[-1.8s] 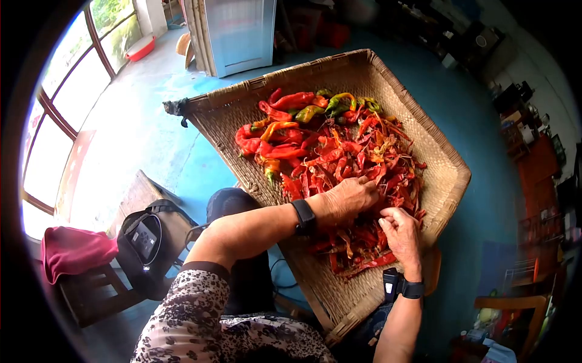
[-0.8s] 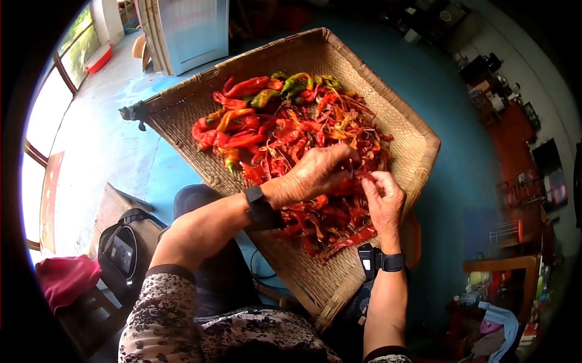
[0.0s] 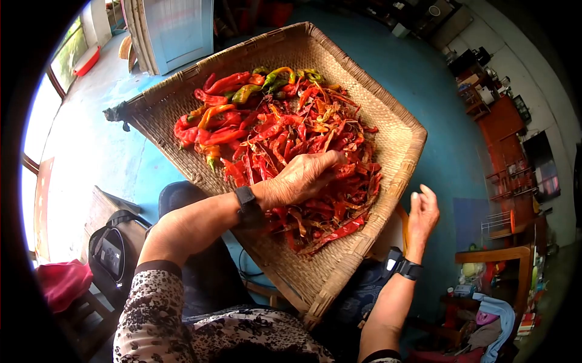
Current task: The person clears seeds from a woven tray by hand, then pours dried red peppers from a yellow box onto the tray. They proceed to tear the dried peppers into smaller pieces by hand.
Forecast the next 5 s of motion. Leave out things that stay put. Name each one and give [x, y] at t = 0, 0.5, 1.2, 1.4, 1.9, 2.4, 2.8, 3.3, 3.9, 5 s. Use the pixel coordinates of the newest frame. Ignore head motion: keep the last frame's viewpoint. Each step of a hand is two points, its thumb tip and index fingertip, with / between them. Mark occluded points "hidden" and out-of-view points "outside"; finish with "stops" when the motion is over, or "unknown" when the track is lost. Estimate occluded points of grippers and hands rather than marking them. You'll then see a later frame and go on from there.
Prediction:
dried red pepper: hidden hidden hidden [339, 173] [435, 193] hidden hidden hidden hidden hidden
left hand: [331, 176]/[342, 161] [333, 168]/[334, 158] [328, 183]/[334, 175] [323, 180]/[335, 172] [313, 175]/[330, 159] [324, 181]/[329, 170] [326, 179]/[326, 173] [336, 187]/[336, 183] [336, 192]/[339, 184] [330, 174]/[333, 160]
right hand: [414, 192]/[420, 184] [367, 169]/[365, 170] [341, 181]/[339, 158] [338, 181]/[338, 175] [430, 190]/[431, 192] [333, 186]/[341, 167] [370, 180]/[371, 175] [406, 194]/[412, 185] [355, 180]/[357, 175] [347, 179]/[349, 170]

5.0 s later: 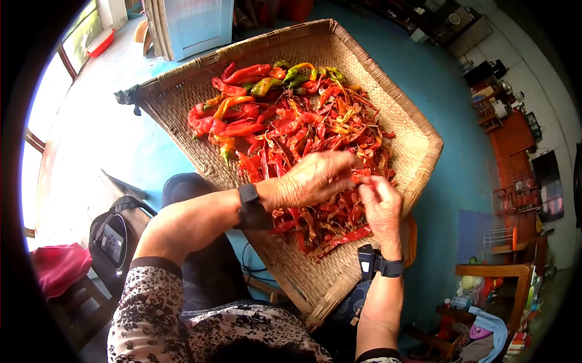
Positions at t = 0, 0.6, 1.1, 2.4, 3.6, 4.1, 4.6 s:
left hand: [349, 178]/[354, 165] [318, 167]/[329, 147] [331, 198]/[353, 182] [349, 187]/[353, 178] [343, 181]/[346, 172] [350, 185]/[361, 175] [343, 172]/[348, 164]
right hand: [365, 184]/[367, 175] [426, 204]/[435, 196] [362, 182]/[362, 175] [375, 189]/[382, 169] [465, 209]/[458, 208] [394, 192]/[404, 177] [408, 187]/[410, 178]

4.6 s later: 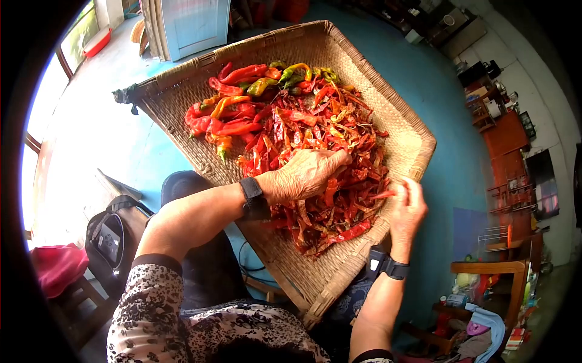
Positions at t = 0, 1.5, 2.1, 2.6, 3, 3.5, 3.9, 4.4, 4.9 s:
dried red pepper: hidden hidden hidden [373, 177] [436, 204] hidden hidden hidden hidden
dried red pepper: hidden hidden hidden hidden hidden hidden [358, 184] [420, 218] hidden
left hand: [338, 169]/[343, 161] [327, 241]/[346, 230] [336, 210]/[341, 203] [344, 149]/[342, 147] [348, 171]/[345, 169] [353, 183]/[352, 181] [355, 188]/[352, 181] [328, 218]/[335, 212] [353, 191]/[349, 186]
right hand: [401, 183]/[403, 174] [432, 218]/[437, 215] [351, 184]/[355, 175] [377, 179]/[383, 177] [440, 205]/[441, 213] [360, 190]/[367, 176] [355, 188]/[360, 185] [427, 213]/[429, 214] [416, 207]/[423, 201]

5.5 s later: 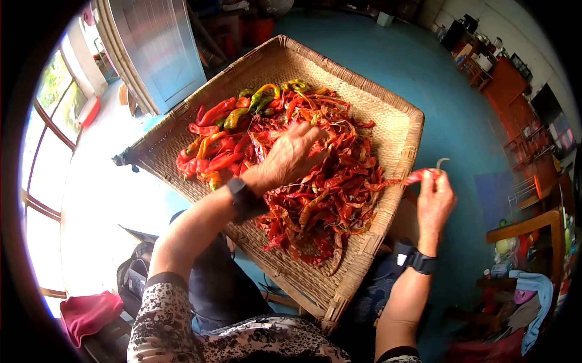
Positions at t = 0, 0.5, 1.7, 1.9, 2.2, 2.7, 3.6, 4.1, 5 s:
pile of dried red peppers: [316, 177] [318, 177] [281, 176] [289, 177] [290, 177] [296, 176] [299, 180] [291, 178] [296, 177]
dried red pepper: hidden hidden [356, 165] [400, 161] [433, 181] hidden hidden hidden hidden
left hand: [326, 153]/[326, 134] [348, 130]/[344, 109] [309, 183]/[314, 164] [314, 201]/[321, 183] [312, 201]/[327, 168] [320, 186]/[319, 180] [305, 187]/[308, 175] [320, 191]/[316, 180] [312, 245]/[319, 223]
right hand: [428, 168]/[425, 173] [425, 208]/[433, 198] [354, 164]/[355, 164] [403, 157]/[403, 156] [433, 188]/[437, 185] [326, 190]/[323, 168] [419, 199]/[425, 193] [322, 188]/[321, 173] [437, 186]/[440, 188]

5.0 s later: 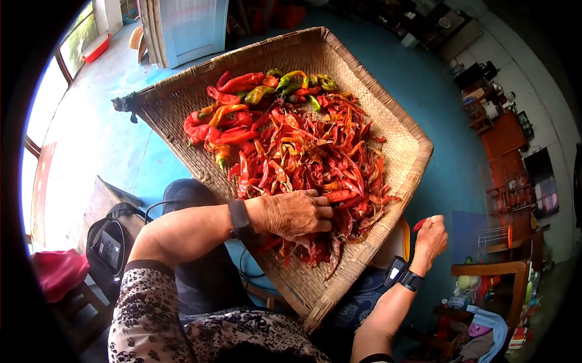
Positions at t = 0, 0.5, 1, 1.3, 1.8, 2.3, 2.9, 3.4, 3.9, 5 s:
dried red pepper: hidden hidden hidden [347, 190] [434, 202] hidden hidden hidden hidden hidden
left hand: [317, 246]/[329, 225] [330, 191]/[336, 182] [349, 190]/[344, 192] [348, 184]/[347, 196] [330, 207]/[340, 194] [326, 198]/[334, 191] [345, 203]/[360, 189] [320, 200]/[324, 194] [321, 193]/[326, 186] [341, 205]/[355, 187]
right hand: [433, 215]/[435, 218] [377, 197]/[380, 189] [341, 197]/[347, 175] [350, 189]/[350, 180] [444, 203]/[444, 202] [393, 197]/[397, 189] [343, 194]/[345, 186] [422, 215]/[429, 217] [373, 186]/[376, 182] [341, 191]/[345, 188]

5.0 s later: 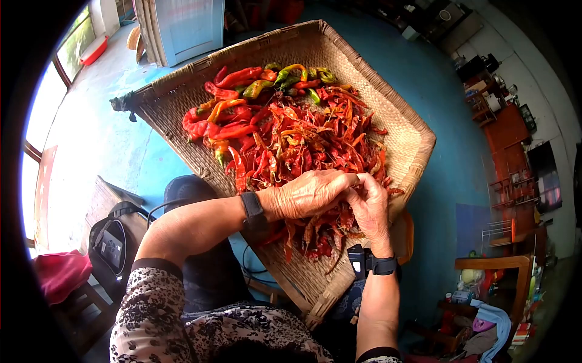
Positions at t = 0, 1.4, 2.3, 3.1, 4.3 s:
left hand: [341, 198]/[356, 180] [311, 172]/[316, 164] [323, 171]/[329, 162] [313, 154]/[325, 134] [339, 180]/[336, 170]
right hand: [341, 184]/[346, 181] [355, 191]/[357, 184] [353, 185]/[356, 168] [374, 187]/[381, 176] [337, 184]/[344, 163]

